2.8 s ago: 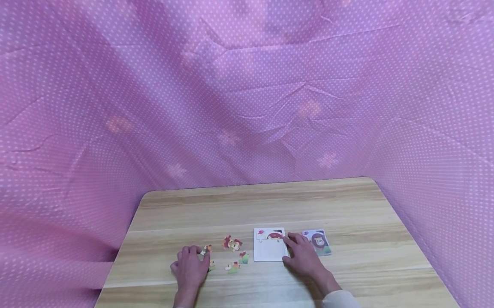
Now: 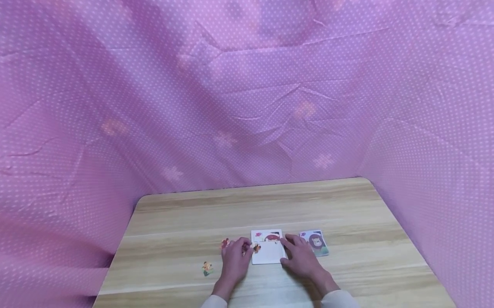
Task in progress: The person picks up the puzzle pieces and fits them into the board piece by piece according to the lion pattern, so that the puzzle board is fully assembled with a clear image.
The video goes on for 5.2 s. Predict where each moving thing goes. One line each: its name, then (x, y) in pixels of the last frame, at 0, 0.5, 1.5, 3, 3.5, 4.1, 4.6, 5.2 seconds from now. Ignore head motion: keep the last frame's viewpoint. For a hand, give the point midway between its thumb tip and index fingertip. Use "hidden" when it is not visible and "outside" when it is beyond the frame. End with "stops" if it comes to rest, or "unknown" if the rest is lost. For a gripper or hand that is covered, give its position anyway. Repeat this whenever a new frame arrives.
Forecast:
green and orange lion tail puzzle piece: (255, 248) (258, 245) (257, 240) (257, 242) (257, 240) stops
left hand: (249, 245) (252, 241) (253, 236) (251, 238) (251, 237) (247, 234) (229, 229) (219, 222)

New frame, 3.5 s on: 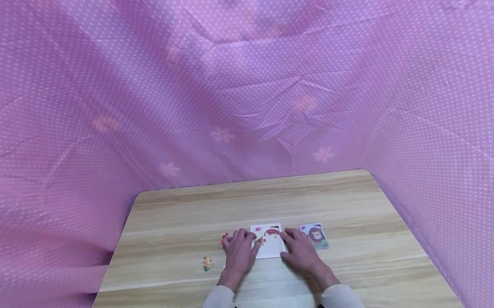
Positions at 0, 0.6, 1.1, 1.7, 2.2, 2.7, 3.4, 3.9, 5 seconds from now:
red lion mane puzzle piece: (224, 238) (224, 238) (224, 238) (224, 238) (219, 228) (219, 236) (219, 241) (218, 240) (231, 239)
left hand: (255, 240) (250, 238) (231, 234) (219, 226) (215, 226) (217, 234) (218, 240) (217, 239) (227, 232)
right hand: (277, 241) (278, 243) (276, 241) (269, 234) (269, 234) (272, 239) (275, 242) (274, 240) (271, 238)

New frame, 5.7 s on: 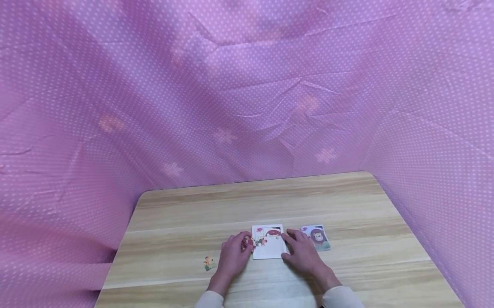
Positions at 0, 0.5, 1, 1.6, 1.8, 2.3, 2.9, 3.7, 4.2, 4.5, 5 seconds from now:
red lion mane puzzle piece: (250, 243) (260, 244) (265, 242) (264, 235) (263, 234) (259, 230) (259, 230) (256, 221) stops
lion face puzzle piece: (232, 235) (232, 235) (232, 235) (232, 235) (232, 235) (232, 235) (232, 235) (232, 235) (232, 235) (232, 235) (230, 221)
left hand: (249, 239) (258, 238) (263, 240) (262, 231) (260, 227) (255, 223) (254, 223) (240, 221) (229, 211) (225, 211) (221, 212)

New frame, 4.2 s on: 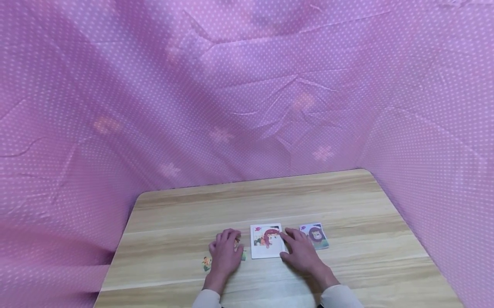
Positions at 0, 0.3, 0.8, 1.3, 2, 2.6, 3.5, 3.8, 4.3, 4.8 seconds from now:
lion face puzzle piece: (236, 241) (236, 241) (233, 241) (234, 237) (239, 232) (250, 235) (267, 240) (270, 239) stops
left hand: (239, 238) (235, 239) (229, 240) (230, 236) (234, 230) (245, 234) (262, 238) (264, 237) (268, 236) (269, 235)

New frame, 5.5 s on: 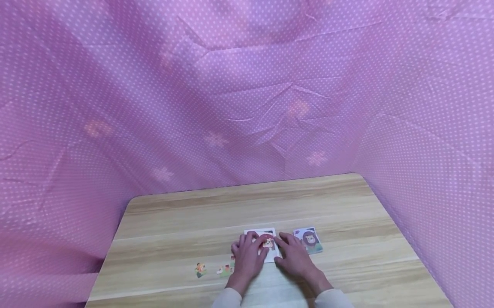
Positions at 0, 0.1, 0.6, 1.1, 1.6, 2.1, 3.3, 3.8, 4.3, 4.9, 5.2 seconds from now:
orange and green corner puzzle piece: (201, 269) (201, 269) (201, 269) (201, 269) (201, 269) (201, 269) (201, 269) (201, 269) (201, 269) (200, 279) (199, 279)
left hand: (264, 241) (265, 240) (266, 241) (268, 243) (264, 245) (247, 247) (226, 259) (209, 264) (200, 272) (199, 275) (199, 276)

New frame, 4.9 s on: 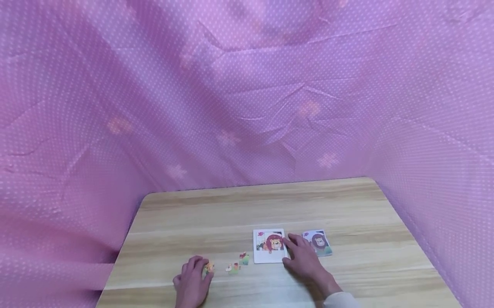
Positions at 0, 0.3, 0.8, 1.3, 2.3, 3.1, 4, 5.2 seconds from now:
orange and green corner puzzle piece: (209, 268) (208, 268) (208, 263) (214, 269) (241, 258) (257, 256) (262, 253) (263, 253)
left hand: (208, 266) (208, 266) (207, 262) (210, 263) (235, 251) (254, 251) (258, 248) (260, 250)

